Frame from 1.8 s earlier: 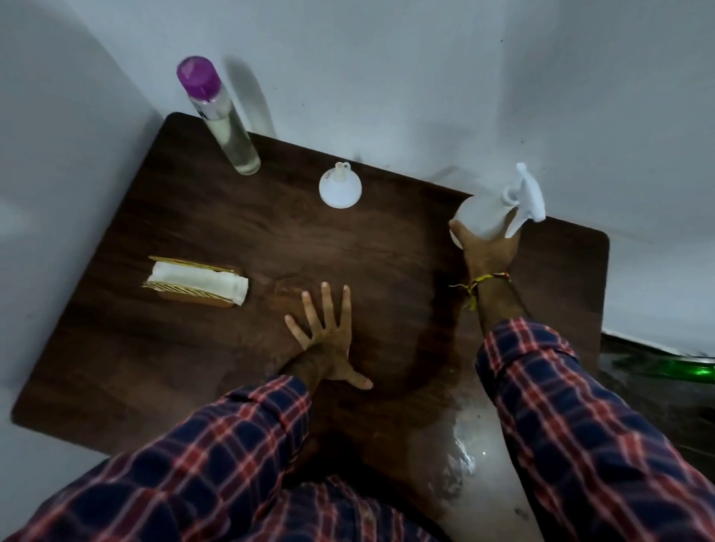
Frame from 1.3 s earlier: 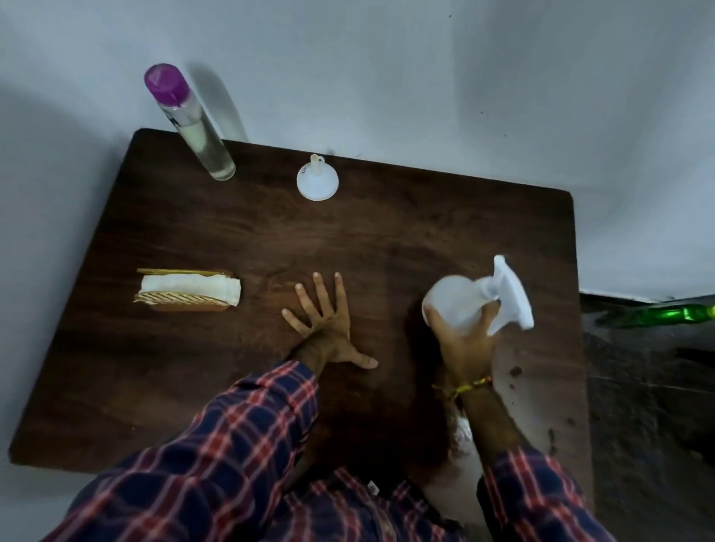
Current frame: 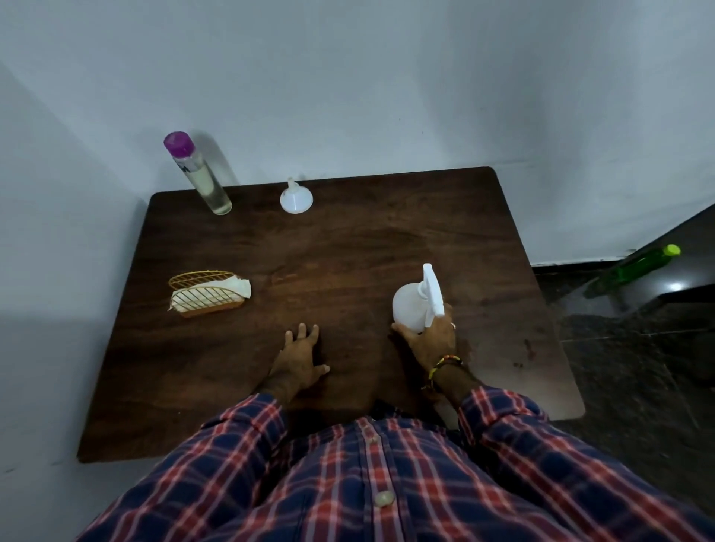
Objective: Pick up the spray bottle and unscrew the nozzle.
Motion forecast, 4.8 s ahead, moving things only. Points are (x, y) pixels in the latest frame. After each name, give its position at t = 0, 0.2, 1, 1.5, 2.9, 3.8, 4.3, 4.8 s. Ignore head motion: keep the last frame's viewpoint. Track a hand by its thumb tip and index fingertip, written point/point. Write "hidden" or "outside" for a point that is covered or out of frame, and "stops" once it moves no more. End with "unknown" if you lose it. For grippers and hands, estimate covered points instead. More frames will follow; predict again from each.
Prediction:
white spray bottle body: (411, 306) (415, 303) (416, 298) (410, 315) (391, 307) (398, 304) (408, 322) (398, 315)
white spray nozzle with tube: (431, 291) (435, 286) (430, 274) (429, 270) (462, 239) (456, 224) (451, 225) (474, 200)
left hand: (327, 368)/(314, 323) (326, 366)/(314, 324) (396, 346)/(386, 281) (437, 343)/(408, 280) (364, 282)/(398, 298) (363, 280)/(389, 287) (420, 339)/(405, 275) (413, 344)/(405, 283)
right hand: (391, 326)/(431, 296) (399, 326)/(436, 296) (430, 313)/(432, 274) (418, 278)/(429, 290) (438, 254)/(433, 251) (438, 248)/(440, 241) (430, 248)/(442, 238) (450, 226)/(462, 211)

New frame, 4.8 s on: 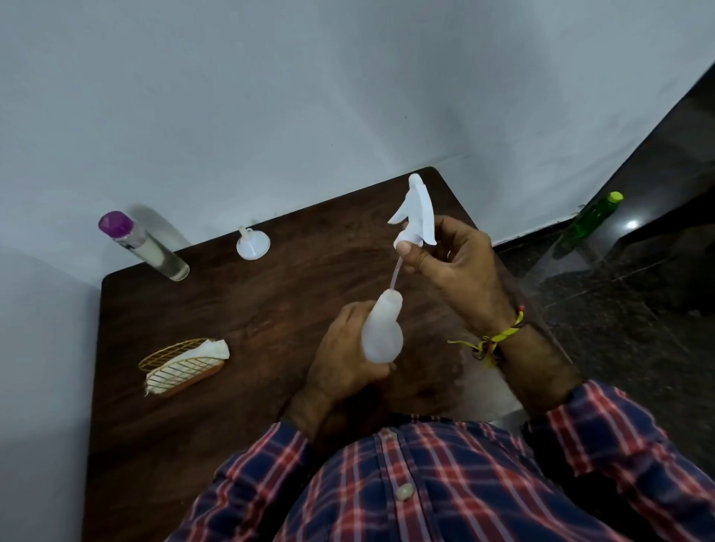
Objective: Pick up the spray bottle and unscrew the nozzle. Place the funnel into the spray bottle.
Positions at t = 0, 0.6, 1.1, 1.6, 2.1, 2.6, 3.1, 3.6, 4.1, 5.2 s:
white spray bottle body: (382, 333) (364, 329) (357, 332) (349, 336) (343, 343) (334, 351) (322, 338) stops
white spray nozzle with tube: (416, 213) (449, 175) (467, 170) (468, 165) (390, 266) (384, 293) (380, 298) (384, 310) (384, 310) hidden
white funnel: (252, 244) (252, 244) (252, 244) (252, 244) (252, 244) (252, 244) (252, 244) (252, 244) (247, 244) (346, 304)
left hand: (400, 364)/(377, 305) (369, 350)/(360, 301) (357, 354)/(356, 307) (357, 358)/(343, 307) (361, 365)/(324, 328) (348, 378)/(309, 336) (346, 380)/(299, 328) (282, 363)/(279, 344) (279, 358)/(263, 340) (317, 346)/(272, 309)
right hand: (399, 245)/(408, 226) (421, 202)/(431, 191) (437, 190)/(450, 187) (441, 189)/(452, 183) (381, 289)/(396, 274) (376, 318)/(390, 291) (360, 309)/(377, 286) (299, 291)/(302, 264) (241, 263)/(256, 230) (332, 304)/(333, 290)

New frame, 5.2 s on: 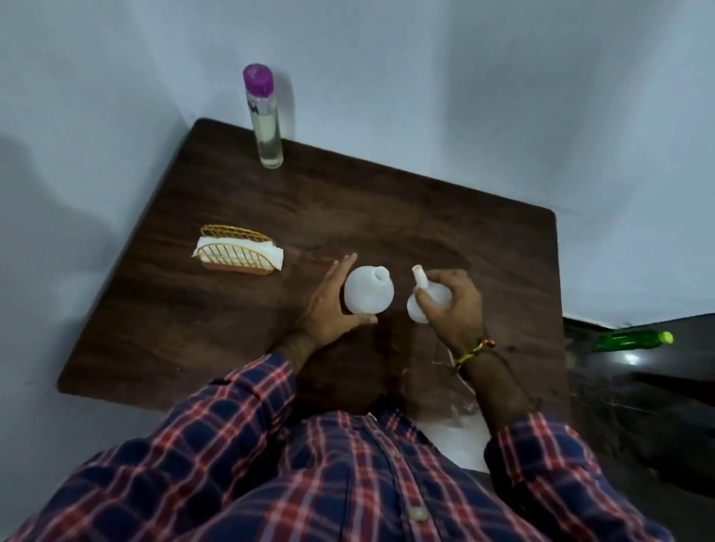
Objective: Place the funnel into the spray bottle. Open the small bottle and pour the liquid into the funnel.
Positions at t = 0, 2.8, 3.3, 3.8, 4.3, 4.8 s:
white funnel: (427, 298) (393, 267) stops
clear slim bottle: (266, 129) (266, 129) (255, 126) (237, 123) (325, 301) (445, 338)
purple bottle cap: (258, 79) (258, 79) (254, 73) (248, 63) (334, 220) (464, 294)
left hand: (375, 316)/(352, 257) (245, 315)/(183, 265) (244, 313)/(178, 262) (245, 313)/(177, 264) (284, 248)/(279, 194) (526, 310)/(499, 292)

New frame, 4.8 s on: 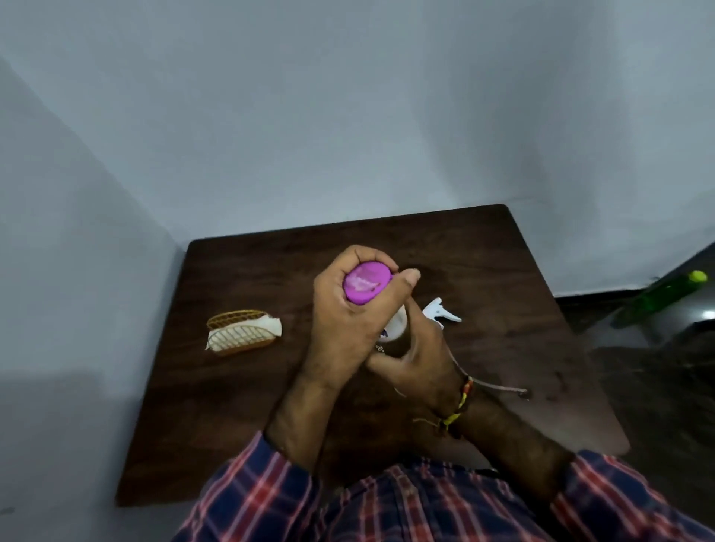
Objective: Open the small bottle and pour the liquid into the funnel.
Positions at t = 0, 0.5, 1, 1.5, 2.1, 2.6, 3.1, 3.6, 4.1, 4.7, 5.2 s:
clear slim bottle: (391, 327) (419, 311) (417, 319) (401, 327) (395, 344) (398, 320) (416, 320) (421, 318) (422, 311) (424, 307) (433, 305)
purple bottle cap: (368, 283) (430, 260) (407, 273) (383, 288) (369, 293) (336, 238) (309, 334) (310, 365) (302, 360) stops
left hand: (414, 277)/(394, 272) (407, 251)/(406, 216) (398, 252)/(387, 216) (400, 321)/(396, 252) (363, 321)/(384, 268) (363, 260)/(337, 214) (333, 338)/(306, 322) (330, 378)/(306, 352) (388, 328)/(334, 269) (381, 310)/(346, 276) (380, 315)/(342, 277)
right hand: (363, 341)/(373, 286) (391, 315)/(404, 286) (392, 326)/(407, 295) (375, 339)/(384, 308) (371, 350)/(373, 302) (372, 338)/(391, 297) (392, 332)/(414, 300) (397, 329)/(418, 301) (405, 334)/(419, 299) (406, 323)/(414, 290) (415, 324)/(413, 283)

